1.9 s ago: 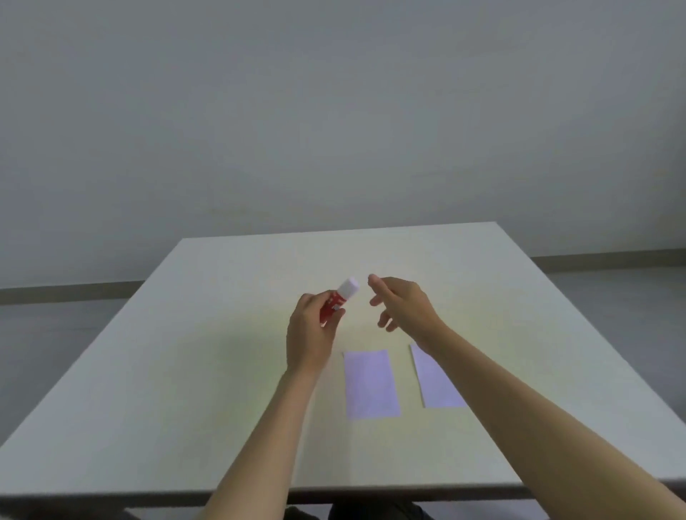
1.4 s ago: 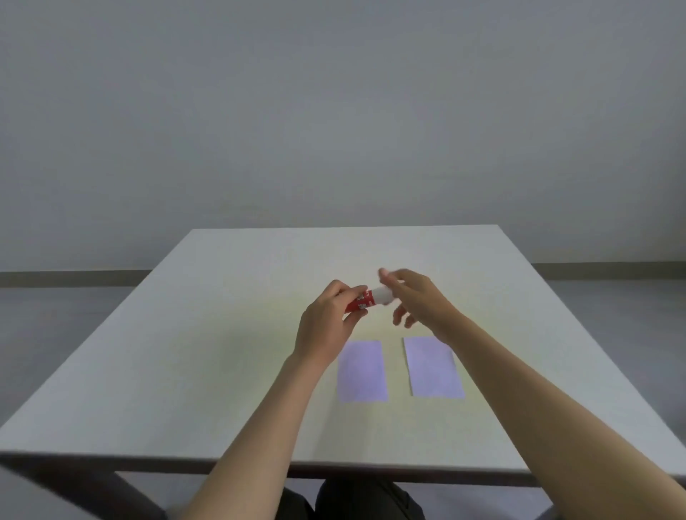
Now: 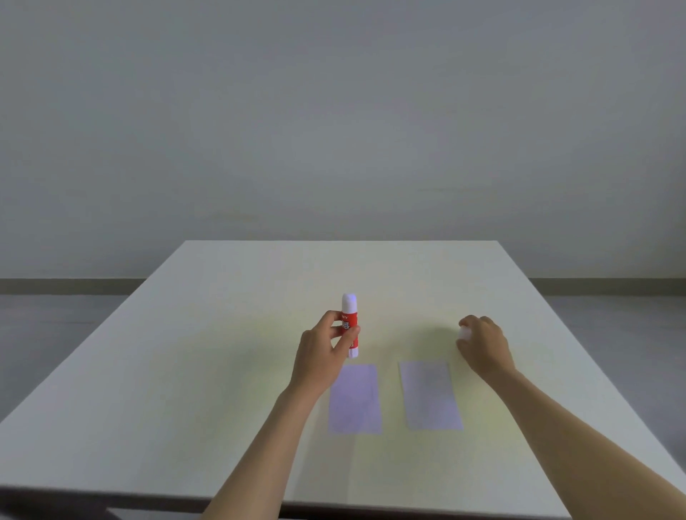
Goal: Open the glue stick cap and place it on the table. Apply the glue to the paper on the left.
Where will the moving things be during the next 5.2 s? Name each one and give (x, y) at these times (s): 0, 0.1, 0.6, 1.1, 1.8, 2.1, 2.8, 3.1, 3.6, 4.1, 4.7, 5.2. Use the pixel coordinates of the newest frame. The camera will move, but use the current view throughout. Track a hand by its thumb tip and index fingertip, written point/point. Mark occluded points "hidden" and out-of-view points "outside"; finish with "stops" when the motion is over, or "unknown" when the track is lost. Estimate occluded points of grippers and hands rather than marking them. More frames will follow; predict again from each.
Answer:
red and white glue stick: (350, 326) (349, 324) (359, 310) (361, 313) (367, 315) (374, 326) (366, 311) (367, 315) (392, 334) (360, 353) (383, 351) (352, 356)
left hand: (355, 325)/(351, 322) (355, 324)/(351, 323) (362, 306)/(365, 305) (351, 294)/(364, 294) (356, 294)/(366, 300) (361, 297)/(373, 304) (356, 288)/(370, 293) (358, 294)/(377, 298) (337, 406)/(333, 354) (343, 422)/(340, 357) stops
right hand: (467, 340)/(462, 326) (467, 343)/(464, 326) (371, 309)/(368, 300) (368, 323)/(361, 315) (366, 319)/(370, 343) (379, 315)/(365, 348) (362, 324)/(372, 341) (366, 326)/(363, 344) (391, 331)/(397, 340) (358, 349)/(367, 355) (381, 351)/(386, 347) (351, 352)/(355, 349)

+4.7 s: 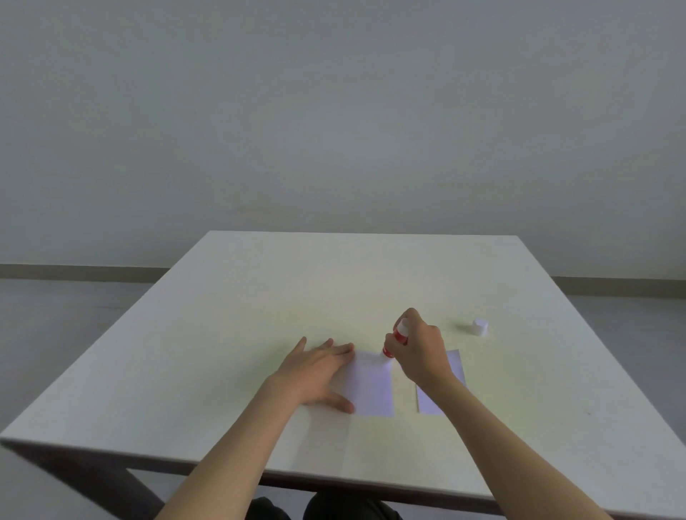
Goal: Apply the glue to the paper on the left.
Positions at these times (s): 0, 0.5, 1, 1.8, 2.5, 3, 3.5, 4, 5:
red and white glue stick: (397, 339) (366, 342) (357, 355) (395, 361) (389, 352) (400, 350) (390, 343) (391, 380) (385, 360)
right hand: (395, 339)/(400, 335) (365, 338)/(369, 335) (352, 349)/(359, 346) (392, 352)/(396, 350) (387, 345)/(390, 342) (395, 340)/(400, 339) (387, 340)/(390, 337) (384, 371)/(390, 372) (382, 355)/(386, 352)

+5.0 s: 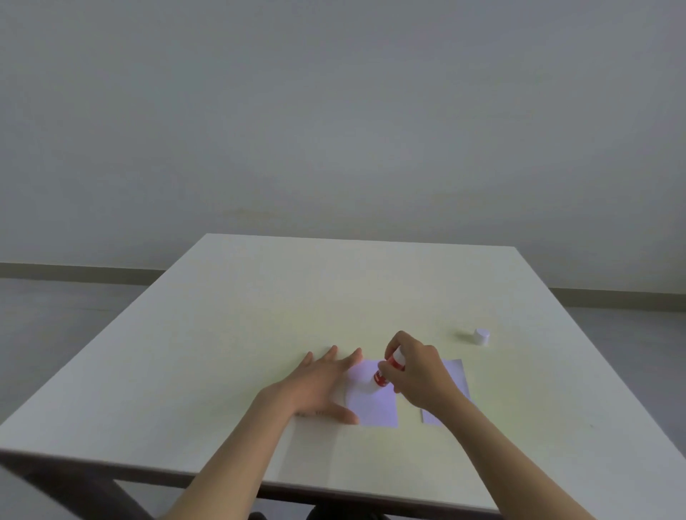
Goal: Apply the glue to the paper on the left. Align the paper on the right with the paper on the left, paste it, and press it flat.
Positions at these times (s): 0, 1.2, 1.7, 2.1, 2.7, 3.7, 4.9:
red and white glue stick: (389, 369) (373, 345) (306, 313) stops
pale purple paper sheet: (445, 392) (445, 392) (445, 392) (448, 387) (415, 343) (371, 382) (373, 388)
left hand: (357, 416)/(358, 346) (375, 341)/(377, 340) (305, 309)/(307, 326) (308, 313)/(309, 330) (368, 320)/(371, 327) (353, 379)/(350, 384) (356, 383)/(344, 374)
right hand: (386, 364)/(390, 361) (395, 365)/(407, 355) (464, 373)/(478, 358) (461, 368)/(466, 360) (439, 321)/(436, 328) (391, 379)/(397, 385) (403, 388)/(405, 384)

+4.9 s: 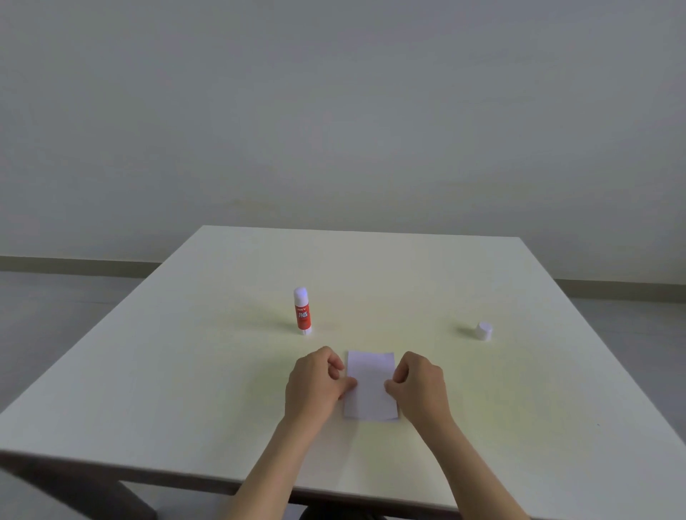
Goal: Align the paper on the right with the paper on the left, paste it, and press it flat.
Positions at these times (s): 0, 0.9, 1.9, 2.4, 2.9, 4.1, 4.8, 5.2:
left hand: (353, 380)/(341, 370) (365, 409)/(356, 351) stops
right hand: (402, 385)/(404, 382) (402, 444)/(382, 440) (386, 456)/(370, 441) (364, 419)/(353, 406) (399, 451)/(378, 434) (415, 402)/(395, 399) (404, 439)/(384, 432) (372, 408)/(362, 402)

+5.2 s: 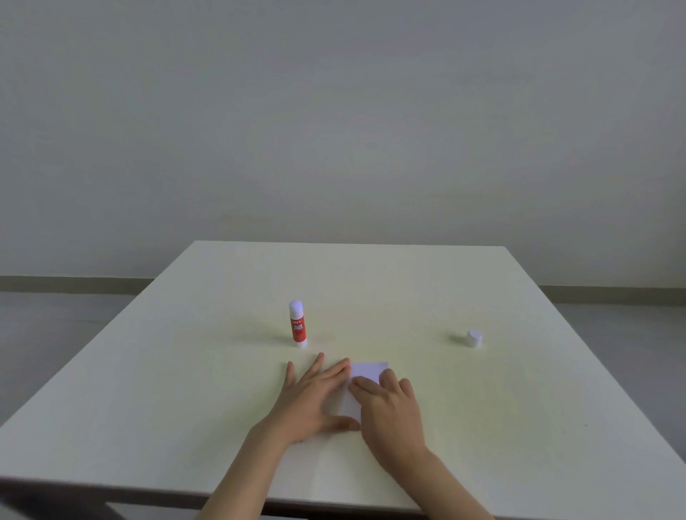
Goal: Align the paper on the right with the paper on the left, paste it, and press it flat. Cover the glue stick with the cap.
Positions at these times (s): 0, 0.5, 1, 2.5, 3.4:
red and white glue stick: (298, 324) (298, 324) (298, 324) (348, 344) (326, 336)
white glue stick cap: (474, 339) (474, 339) (468, 339) (367, 339) (334, 319)
left hand: (362, 420)/(350, 359) (354, 405)/(349, 353) (308, 331)/(280, 315) (352, 350)/(356, 329) (332, 339)/(331, 328)
right hand: (368, 417)/(358, 412) (377, 388)/(352, 373) (472, 348)/(466, 331) (364, 325)/(390, 353) (366, 337)/(373, 344)

